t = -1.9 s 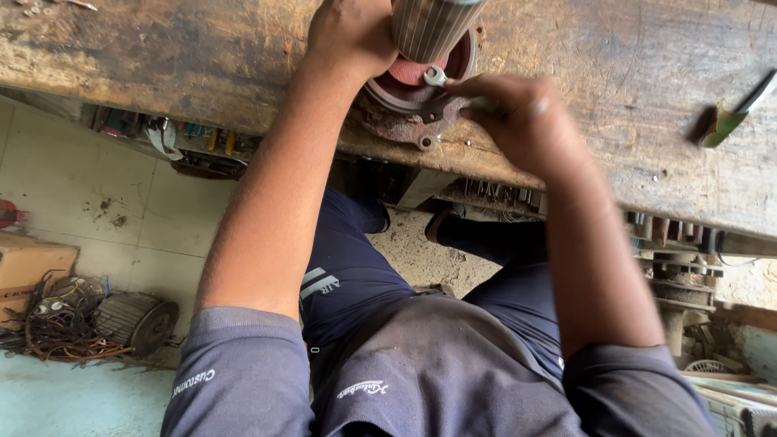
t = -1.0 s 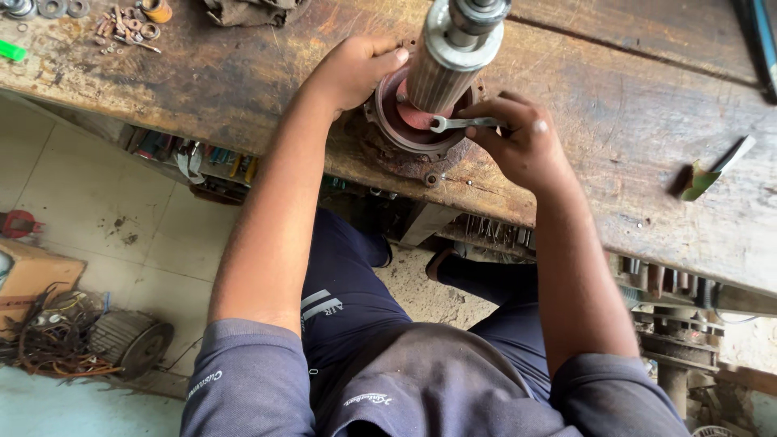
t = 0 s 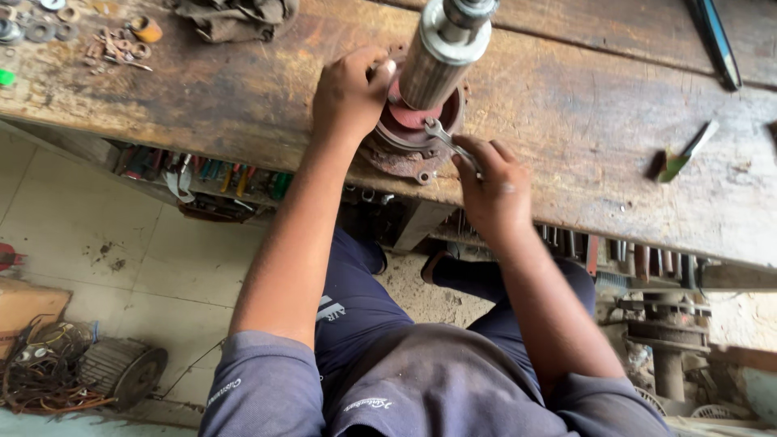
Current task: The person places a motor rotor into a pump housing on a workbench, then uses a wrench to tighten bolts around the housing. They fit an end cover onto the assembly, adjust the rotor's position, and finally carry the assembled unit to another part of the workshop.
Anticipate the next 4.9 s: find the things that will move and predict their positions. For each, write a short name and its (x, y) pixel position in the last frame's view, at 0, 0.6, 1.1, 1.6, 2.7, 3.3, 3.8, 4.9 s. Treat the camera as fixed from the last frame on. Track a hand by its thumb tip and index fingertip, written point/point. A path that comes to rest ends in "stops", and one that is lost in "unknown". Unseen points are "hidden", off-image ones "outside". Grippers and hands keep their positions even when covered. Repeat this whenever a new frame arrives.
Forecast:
silver open-ended wrench: (455, 148) (436, 142) (456, 97) (449, 138) (437, 131) (453, 93) (548, 155) (533, 140)
left hand: (384, 64)/(384, 62) (383, 62)/(382, 75) (387, 58)/(383, 69) (385, 59)/(383, 73) (386, 59)/(382, 75) (392, 60)/(384, 64) (388, 85)/(387, 67) (369, 99)/(356, 91)
right hand: (456, 154)/(455, 136) (436, 163)/(442, 148) (467, 92)/(459, 75) (463, 164)/(463, 143) (445, 182)/(442, 139) (476, 74)/(467, 66) (479, 136)/(488, 128) (412, 124)/(426, 108)

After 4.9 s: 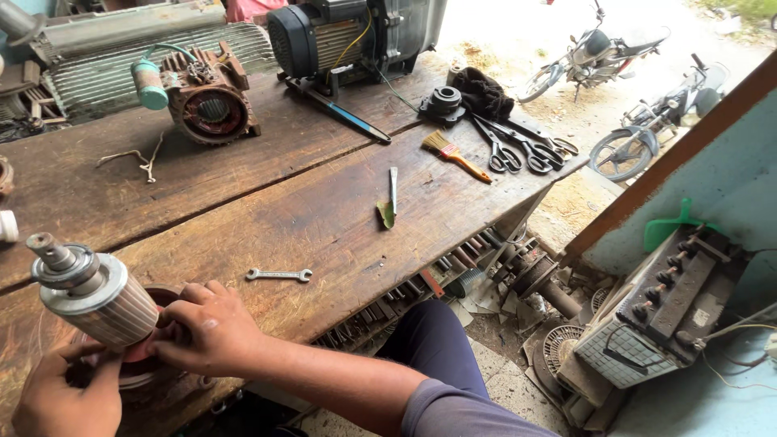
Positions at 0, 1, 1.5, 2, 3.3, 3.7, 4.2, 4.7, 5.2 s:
left hand: (118, 351)/(100, 354) (119, 350)/(105, 347) (122, 346)/(104, 344) (123, 345)/(103, 346) (130, 342)/(107, 337) (125, 340)/(111, 339) (130, 338)/(110, 332) (131, 331)/(106, 336) (141, 317)/(101, 299)
right hand: (162, 349)/(166, 325) (164, 345)/(168, 325) (168, 343)/(178, 325) (171, 351)/(168, 329) (173, 337)/(177, 316) (173, 338)/(179, 316) (174, 335)/(181, 316) (185, 316)/(188, 303) (218, 304)/(216, 291)

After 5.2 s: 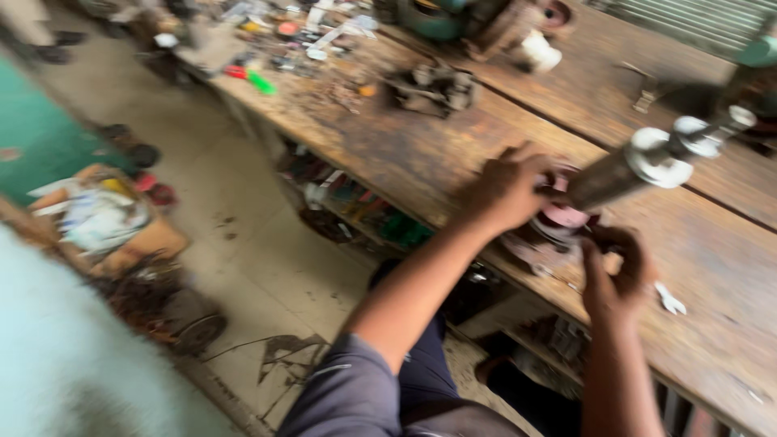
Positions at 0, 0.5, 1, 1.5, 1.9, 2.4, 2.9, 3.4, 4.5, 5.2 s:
rusty round pump housing: (552, 226) (552, 226) (552, 226) (552, 226) (552, 226) (552, 226) (556, 209) (562, 225) stops
small rusty bolt: hidden (497, 209) (437, 174) (331, 98) hidden hidden hidden hidden hidden hidden
left hand: (558, 199)/(564, 166) (481, 191)/(488, 179) (427, 181)/(426, 173) (333, 103)/(330, 96) (307, 82)/(312, 76) (303, 94)/(305, 80) (566, 235)/(524, 168) (546, 146)/(569, 157) (559, 230)/(565, 177) (557, 238)/(572, 174)
right hand: (589, 245)/(601, 238) (507, 234)/(522, 221) (439, 185)/(441, 176) (425, 224)/(422, 210) (500, 307)/(501, 290) (646, 246)/(657, 241) (597, 194)/(596, 181) (572, 228)/(588, 217) (581, 220)/(593, 216) (578, 226)/(588, 213)

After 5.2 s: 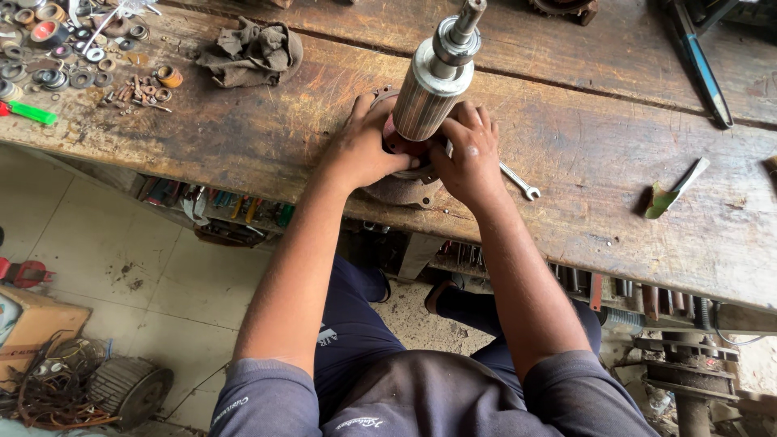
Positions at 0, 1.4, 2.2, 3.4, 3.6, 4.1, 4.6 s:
left hand: (415, 167)/(407, 98) (417, 163)/(403, 106) (417, 162)/(403, 106) (421, 162)/(402, 102) (408, 150)/(381, 103) (346, 173)/(354, 166) (66, 97)/(64, 95)
right hand: (433, 148)/(437, 131) (437, 142)/(445, 131) (438, 144)/(442, 128) (444, 133)/(455, 125) (468, 147)/(480, 140) (393, 199)/(387, 181) (487, 229)/(492, 217)

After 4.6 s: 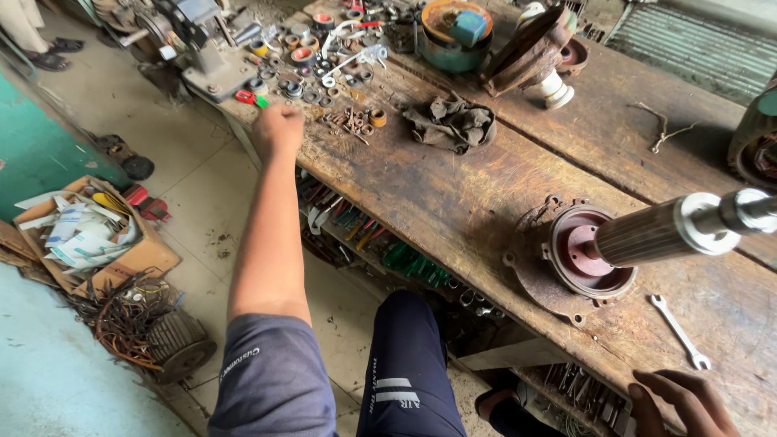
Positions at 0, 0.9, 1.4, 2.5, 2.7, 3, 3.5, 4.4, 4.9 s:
left hand: (298, 112)/(297, 110) (312, 112)/(327, 99) (319, 115)/(331, 109) (561, 293)/(550, 211) (550, 289)/(540, 220) (552, 285)/(542, 222) (562, 285)/(544, 222) (569, 298)/(542, 217) (559, 274)/(539, 218)
right hand: (632, 385)/(642, 375) (628, 387)/(636, 380) (625, 384)/(631, 377) (588, 280)/(660, 217) (571, 280)/(609, 234) (582, 280)/(612, 234) (624, 281)/(669, 238) (599, 283)/(635, 238) (747, 279)/outside

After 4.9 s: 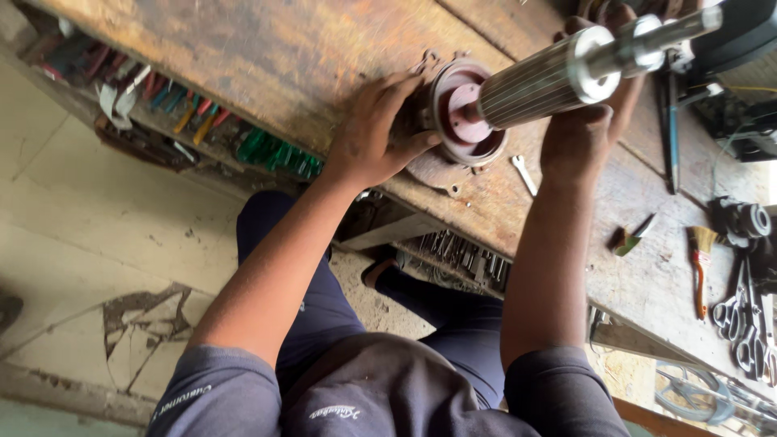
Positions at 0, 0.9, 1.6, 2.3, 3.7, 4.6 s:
steel motor rotor with shaft: (549, 80) (544, 82) (535, 78) (553, 77) (614, 158) (654, 123)
rusty round pump housing: (456, 121) (456, 121) (456, 121) (455, 124) (492, 122) (527, 118)
left hand: (438, 140)/(415, 75) (425, 116)/(404, 80) (426, 105)/(402, 70) (420, 107)/(397, 76) (466, 111)/(459, 104) (488, 180)/(489, 96)
right hand: (602, 123)/(632, 31) (557, 60)/(571, 17) (540, 50)/(558, 21) (579, 54)/(578, 7) (680, 169)/(660, 138) (732, 139)/(697, 91)

